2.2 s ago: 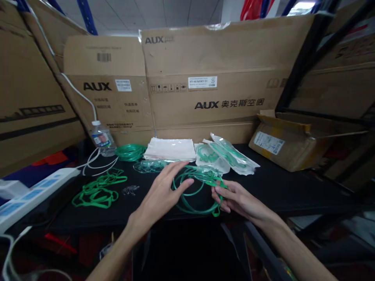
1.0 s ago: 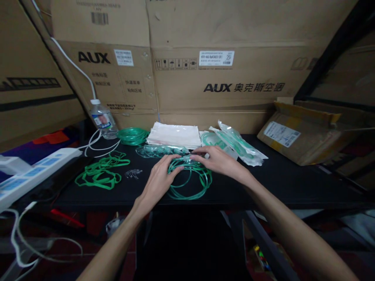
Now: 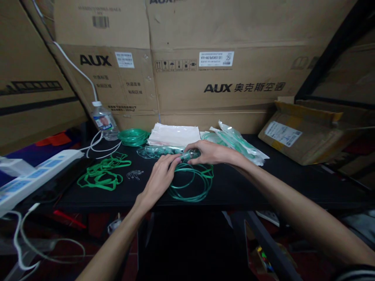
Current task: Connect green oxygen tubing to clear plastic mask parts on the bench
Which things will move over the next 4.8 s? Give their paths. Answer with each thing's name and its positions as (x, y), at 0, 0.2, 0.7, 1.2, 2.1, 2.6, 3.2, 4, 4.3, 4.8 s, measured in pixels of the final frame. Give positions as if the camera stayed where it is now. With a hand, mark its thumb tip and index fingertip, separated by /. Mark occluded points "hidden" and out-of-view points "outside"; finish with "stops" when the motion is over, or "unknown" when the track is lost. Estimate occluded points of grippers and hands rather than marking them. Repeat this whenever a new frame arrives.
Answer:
coil of green oxygen tubing: (190, 181) (189, 181) (187, 180) (187, 180) (186, 186) (185, 187) (181, 186) (178, 185) (183, 190) (185, 192)
clear plastic oxygen mask: (191, 155) (192, 155) (190, 153) (193, 154) (195, 158) (196, 159) (238, 148) (218, 232) (210, 241) (205, 232)
green elastic strap: (204, 170) (205, 170) (205, 170) (205, 169) (206, 176) (206, 177) (221, 167) (231, 256) (226, 259) (216, 249)
left hand: (179, 159)/(184, 157) (182, 158)/(185, 159) (183, 159)/(184, 154) (182, 159)/(184, 160) (183, 162)/(185, 164) (181, 162)/(183, 164) (181, 173)/(180, 165) (172, 184)/(165, 172) (167, 179)/(164, 178) (173, 177)/(171, 177)
right hand: (189, 162)/(184, 156) (189, 164)/(183, 156) (186, 156)/(185, 157) (187, 158)/(186, 162) (189, 161)/(187, 165) (190, 160)/(190, 163) (232, 135)/(229, 136) (202, 200)/(196, 220) (194, 207)/(186, 230) (192, 203)/(188, 227)

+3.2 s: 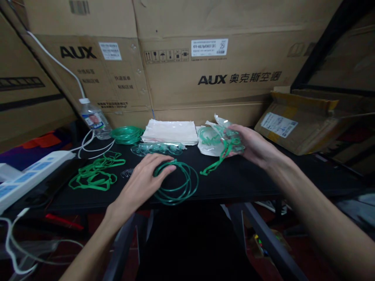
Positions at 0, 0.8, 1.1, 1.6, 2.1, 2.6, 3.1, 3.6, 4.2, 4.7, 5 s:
coil of green oxygen tubing: (176, 183) (173, 182) (180, 186) (181, 189) (154, 154) (125, 129) hidden hidden hidden hidden hidden
clear plastic oxygen mask: (233, 141) (215, 226) (207, 236) (202, 227) (198, 236) (203, 235) (199, 141) (189, 146) (181, 163) (184, 171) (185, 176)
green elastic strap: (217, 162) (228, 249) (223, 252) (214, 242) (209, 244) (214, 245) (192, 170) (192, 155) (190, 162) (196, 159) (193, 167)
small metal nose clip: hidden hidden hidden hidden hidden hidden (207, 188) (207, 188) (195, 185) (160, 175) (144, 171)
left hand: (176, 170)/(175, 162) (168, 181)/(160, 169) (163, 176)/(160, 176) (169, 174)/(167, 174) (145, 139)/(144, 147) unknown
right hand: (228, 129)/(224, 130) (199, 196)/(193, 216) (190, 203)/(183, 226) (189, 199)/(185, 222) (184, 210)/(183, 234) (188, 206)/(186, 230) (197, 126)/(188, 122) (197, 145)/(194, 136) (198, 181)/(192, 184) unknown

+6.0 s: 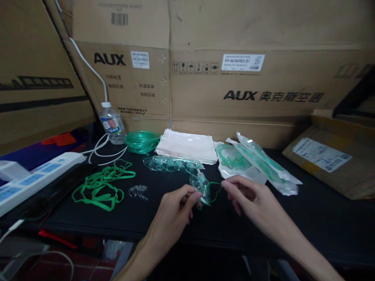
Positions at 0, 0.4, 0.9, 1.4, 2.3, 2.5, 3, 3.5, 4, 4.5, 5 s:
clear plastic oxygen mask: (200, 188) (206, 190) (207, 189) (210, 193) (219, 183) (214, 186) (210, 187) (229, 165) (229, 180) (213, 161) (203, 163)
green elastic strap: (213, 191) (211, 199) (210, 204) (210, 207) (213, 204) (213, 207) (213, 209) (230, 258) (93, 177) hidden hidden
left hand: (201, 193)/(202, 204) (204, 199)/(199, 210) (210, 208)/(208, 215) (208, 204)/(201, 218) (210, 203)/(205, 209) (212, 206)/(209, 204) (212, 202)/(206, 211) (220, 236)/(211, 244) (94, 164)/(88, 170) (187, 159)/(186, 153) (195, 166)/(194, 160)
right hand: (220, 180)/(221, 189) (206, 208)/(207, 174) (219, 205)/(211, 192) (219, 206)/(213, 201) (223, 195)/(226, 192) (221, 200)/(223, 197) (224, 196)/(222, 199) (230, 175)/(235, 176) (237, 191)/(242, 186) (217, 168)/(216, 167) (210, 166)/(208, 161)

